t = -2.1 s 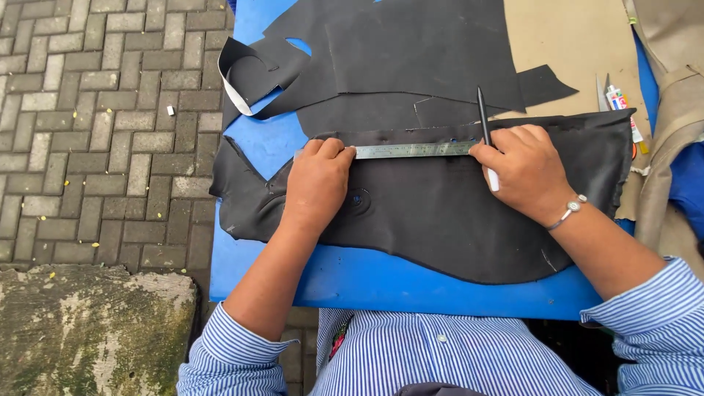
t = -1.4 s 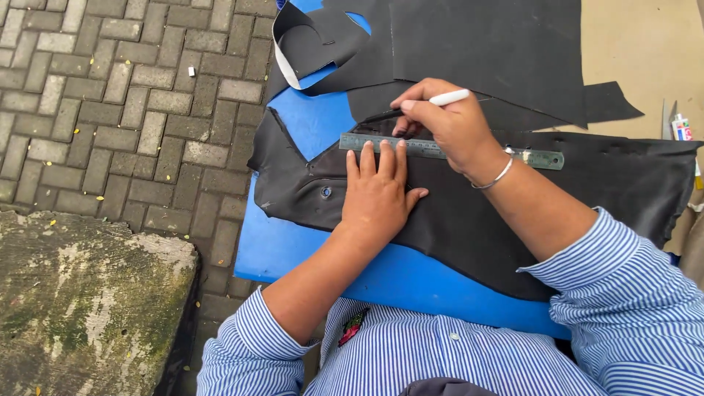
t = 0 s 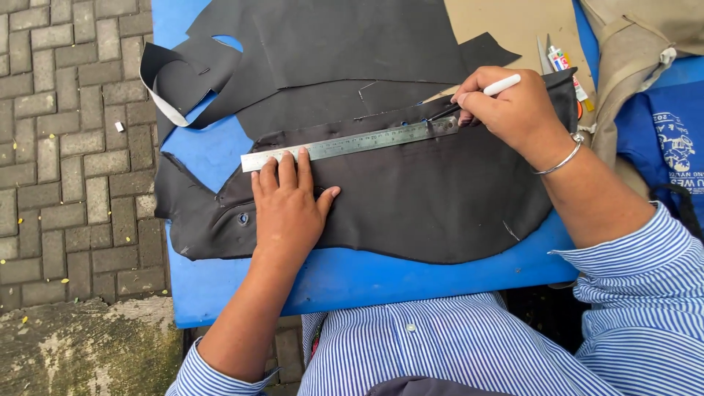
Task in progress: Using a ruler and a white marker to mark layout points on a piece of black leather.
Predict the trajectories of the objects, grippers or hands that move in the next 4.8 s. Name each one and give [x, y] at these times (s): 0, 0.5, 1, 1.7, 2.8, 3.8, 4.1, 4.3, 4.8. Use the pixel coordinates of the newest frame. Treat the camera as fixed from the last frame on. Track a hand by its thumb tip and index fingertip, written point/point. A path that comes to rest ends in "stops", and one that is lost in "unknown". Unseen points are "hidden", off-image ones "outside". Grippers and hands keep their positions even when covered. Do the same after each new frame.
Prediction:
steel ruler: [351, 144] [352, 144] [354, 146] [421, 136] [427, 136] [362, 153] [328, 169] stops
black marker pen with white cap: [471, 101] [483, 101] [443, 123] [528, 106] [549, 97] [467, 119] [415, 149] [329, 148] [260, 159]
left hand: [337, 188]/[300, 149] [333, 185]/[302, 149] [339, 185]/[303, 151] [453, 189]/[426, 141] [456, 185]/[426, 142] [389, 201]/[362, 155] [358, 215]/[334, 169] [358, 218]/[334, 172] [357, 217]/[334, 177]
right hand: [468, 97]/[456, 106] [471, 96]/[464, 102] [444, 133]/[433, 121] [517, 119]/[514, 104] [542, 88]/[536, 89] [469, 136]/[452, 123] [399, 148]/[387, 125] [310, 148]/[306, 140] [258, 160]/[253, 155]

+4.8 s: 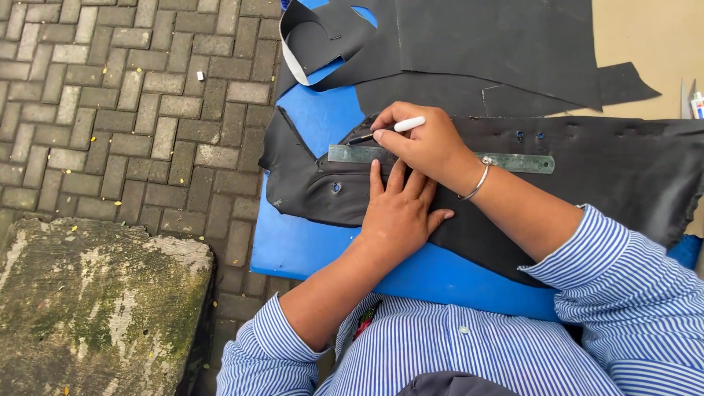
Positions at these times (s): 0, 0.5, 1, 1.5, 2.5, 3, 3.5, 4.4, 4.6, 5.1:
steel ruler: [440, 158] [439, 160] [443, 160] [483, 168] [503, 167] [521, 168] [492, 172] [439, 174] stops
black marker pen with white cap: [383, 133] [463, 134] [564, 143] [558, 147] [655, 155] [666, 155] [597, 165] [495, 166] [406, 141] [377, 141]
left hand: [452, 213]/[437, 169] [450, 215]/[437, 164] [453, 214]/[438, 164] [501, 226]/[476, 173] [515, 219]/[496, 167] [485, 195]/[481, 159] [421, 163]/[433, 167] [396, 192]/[390, 162] [396, 197]/[392, 170] [396, 200]/[393, 171]
right hand: [381, 133]/[377, 127] [458, 133]/[456, 136] [559, 139]/[552, 141] [549, 139]/[550, 145] [650, 152]/[636, 153] [646, 162]/[637, 144] [606, 177]/[579, 175] [475, 163]/[460, 144] [390, 138]/[386, 134] [368, 137]/[368, 137]

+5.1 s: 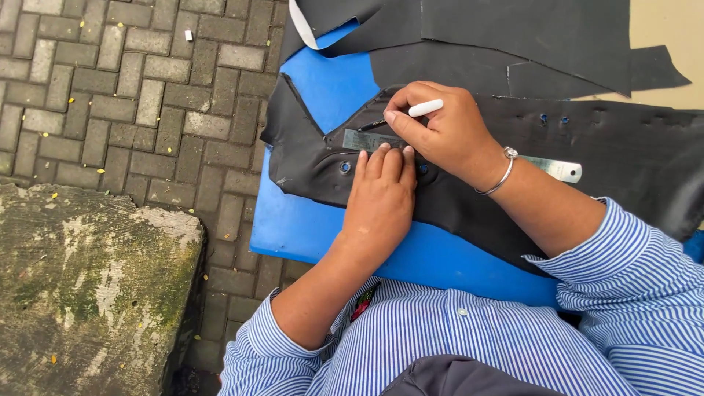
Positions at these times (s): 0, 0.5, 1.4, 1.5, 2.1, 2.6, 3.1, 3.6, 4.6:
steel ruler: [461, 155] [458, 154] [497, 160] [511, 163] [529, 165] [536, 166] [538, 168] [549, 170] [589, 175]
black marker pen with white cap: [400, 116] [535, 141] [580, 153] [578, 153] [579, 155] [585, 153] [688, 164] outside outside
left hand: [411, 182]/[409, 150] [414, 184]/[410, 151] [477, 214]/[458, 164] [490, 220]/[475, 168] [517, 217]/[497, 164] [525, 221]/[505, 165] [525, 218]/[510, 165] [537, 222]/[518, 167] [571, 226]/[557, 170]
right hand: [390, 111]/[390, 111] [525, 131]/[522, 137] [572, 140]/[571, 148] [569, 140]/[569, 146] [572, 142]/[572, 150] [580, 139]/[579, 148] [687, 156]/[673, 159] outside/[699, 166] outside/[703, 169]

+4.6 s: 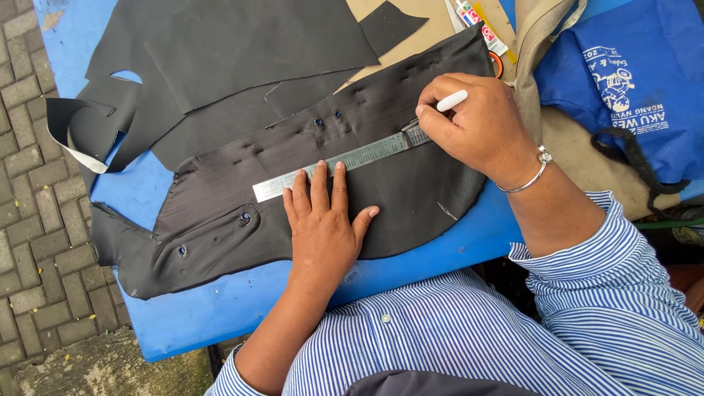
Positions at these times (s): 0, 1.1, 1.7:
steel ruler: [365, 155] [365, 155] [285, 193]
black marker pen with white cap: [433, 112] [482, 89] [367, 121]
left hand: [376, 207]/[338, 165] [378, 206]/[338, 165] [290, 239]/[256, 203]
right hand: [430, 105]/[425, 112] [481, 80]/[474, 87] [353, 115]/[350, 119]

